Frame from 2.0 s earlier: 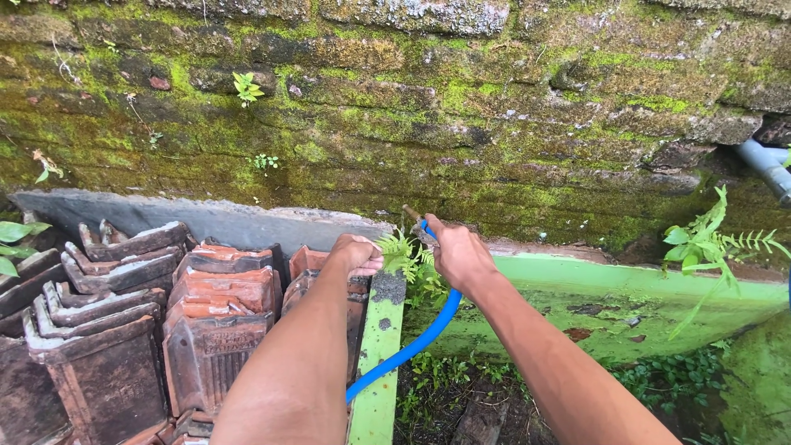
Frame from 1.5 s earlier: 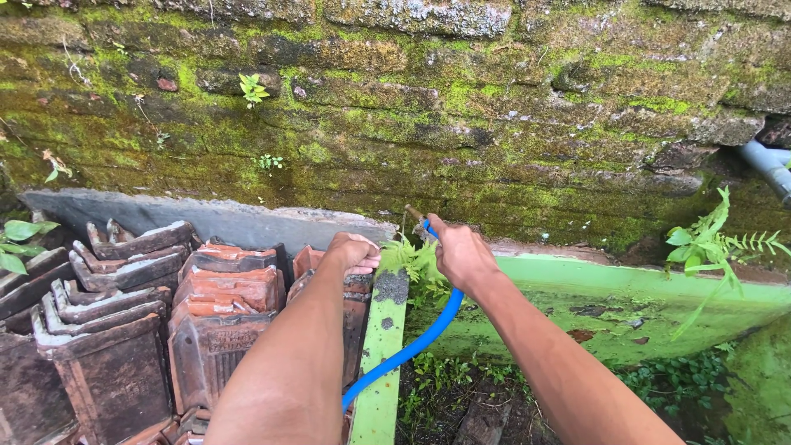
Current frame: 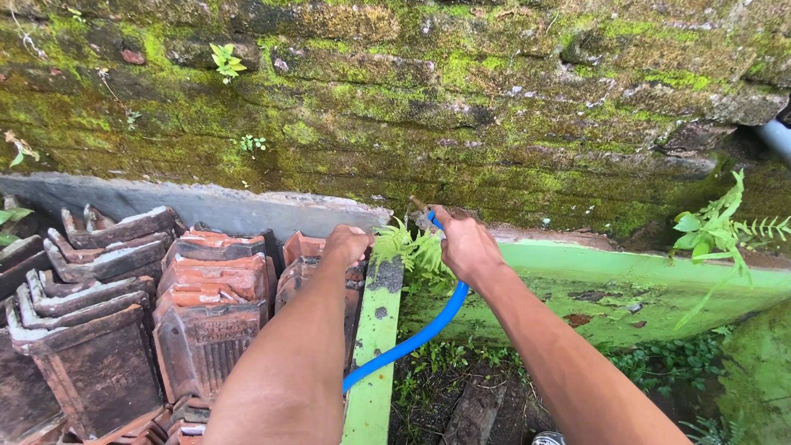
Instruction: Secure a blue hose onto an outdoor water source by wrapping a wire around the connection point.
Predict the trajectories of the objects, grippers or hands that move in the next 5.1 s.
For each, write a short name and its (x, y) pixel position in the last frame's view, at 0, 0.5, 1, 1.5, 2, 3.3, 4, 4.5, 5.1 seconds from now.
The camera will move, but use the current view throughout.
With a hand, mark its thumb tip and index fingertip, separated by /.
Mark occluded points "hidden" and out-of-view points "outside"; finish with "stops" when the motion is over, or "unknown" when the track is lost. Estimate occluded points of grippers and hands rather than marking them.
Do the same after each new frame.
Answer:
thin metal wire: (409, 224) (405, 231) (404, 244) (405, 245) (401, 242) (400, 242) (396, 254) (396, 250) (413, 239)
left hand: (373, 238)/(371, 244) (374, 259)/(376, 260) (381, 269)/(386, 271) (386, 277)/(394, 276) (395, 272)/(389, 267) (381, 265)/(381, 266) (384, 268)/(382, 268) (382, 262)/(377, 269) (376, 258)/(368, 262)
right hand: (456, 243)/(438, 206) (445, 249)/(430, 215) (430, 257)/(424, 221) (427, 261)/(421, 221) (429, 261)/(421, 220) (435, 265)/(426, 232) (423, 268)/(415, 231) (431, 274)/(416, 236) (454, 259)/(442, 221)

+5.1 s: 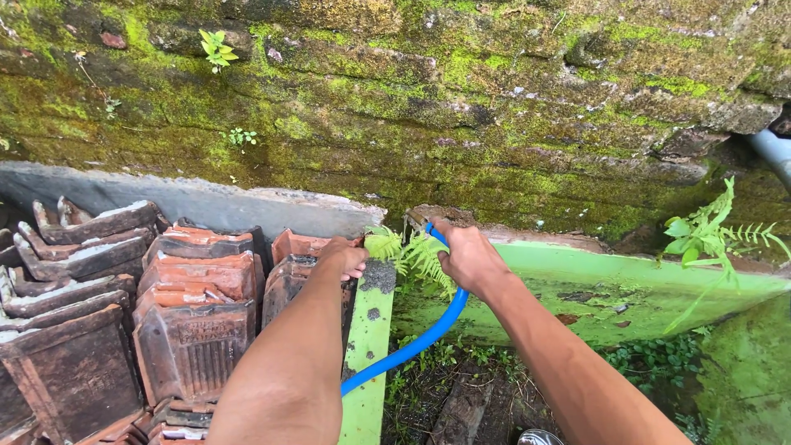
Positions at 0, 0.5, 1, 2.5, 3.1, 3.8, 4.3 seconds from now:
blue hose: (426, 339) (428, 338) (427, 339) (425, 344) (421, 345) (412, 347) (426, 352)
thin metal wire: (405, 235) (405, 232) (406, 231) (404, 233) (391, 244) (380, 245) (395, 253)
left hand: (367, 255)/(360, 258) (366, 255)/(361, 255) (362, 256)/(363, 260) (350, 255)/(345, 256) (368, 286)/(368, 282) (357, 267)/(354, 268) (379, 279)/(378, 271)
right hand: (449, 255)/(436, 218) (452, 254)/(438, 220) (450, 255)/(438, 220) (450, 257)/(436, 218) (436, 262)/(415, 225) (430, 269)/(403, 230) (439, 277)/(417, 237)

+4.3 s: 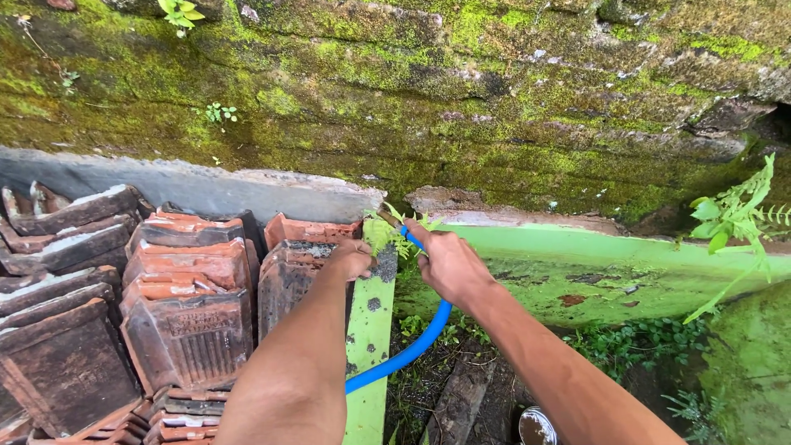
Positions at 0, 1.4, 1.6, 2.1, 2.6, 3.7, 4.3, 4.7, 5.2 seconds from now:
thin metal wire: (389, 235) (379, 232) (380, 229) (399, 220) (408, 214) stops
left hand: (374, 262)/(373, 253) (363, 239)/(362, 252) (363, 237)/(360, 252) (357, 239)/(356, 255) (352, 239)/(351, 256) (347, 254)/(347, 254) (349, 240)/(350, 248) (343, 242)/(339, 246) (347, 250)/(342, 241)
right hand: (436, 263)/(412, 221) (422, 255)/(397, 213) (426, 253)/(402, 211) (451, 249)/(433, 207) (465, 235)/(445, 194) (469, 231)/(450, 190) (470, 235)/(452, 194) stops

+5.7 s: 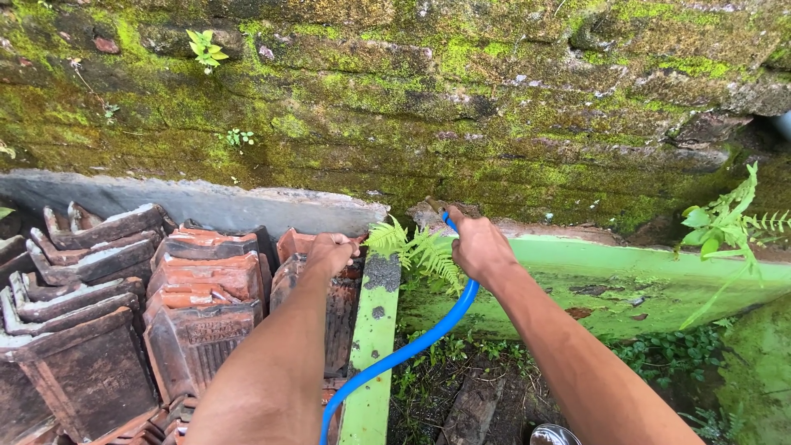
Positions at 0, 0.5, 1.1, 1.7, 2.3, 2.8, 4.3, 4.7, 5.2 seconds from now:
thin metal wire: (418, 226) (417, 224) (422, 219) (422, 219) (421, 224) (430, 230) (411, 222) (409, 220) (406, 216)
left hand: (356, 247)/(356, 251) (367, 242)/(368, 250) (367, 262)/(367, 266) (363, 264)/(364, 268) (359, 261)/(355, 262) (379, 278)/(375, 276) (360, 259)/(357, 267) (364, 265)/(365, 266) (360, 262)/(365, 262)
right hand: (470, 245)/(455, 207) (471, 240)/(452, 200) (474, 237)/(456, 200) (473, 236)/(456, 199) (469, 239)/(454, 204) (476, 252)/(461, 213) (457, 244)/(443, 206) (453, 242)/(439, 201) (454, 241)/(437, 201)

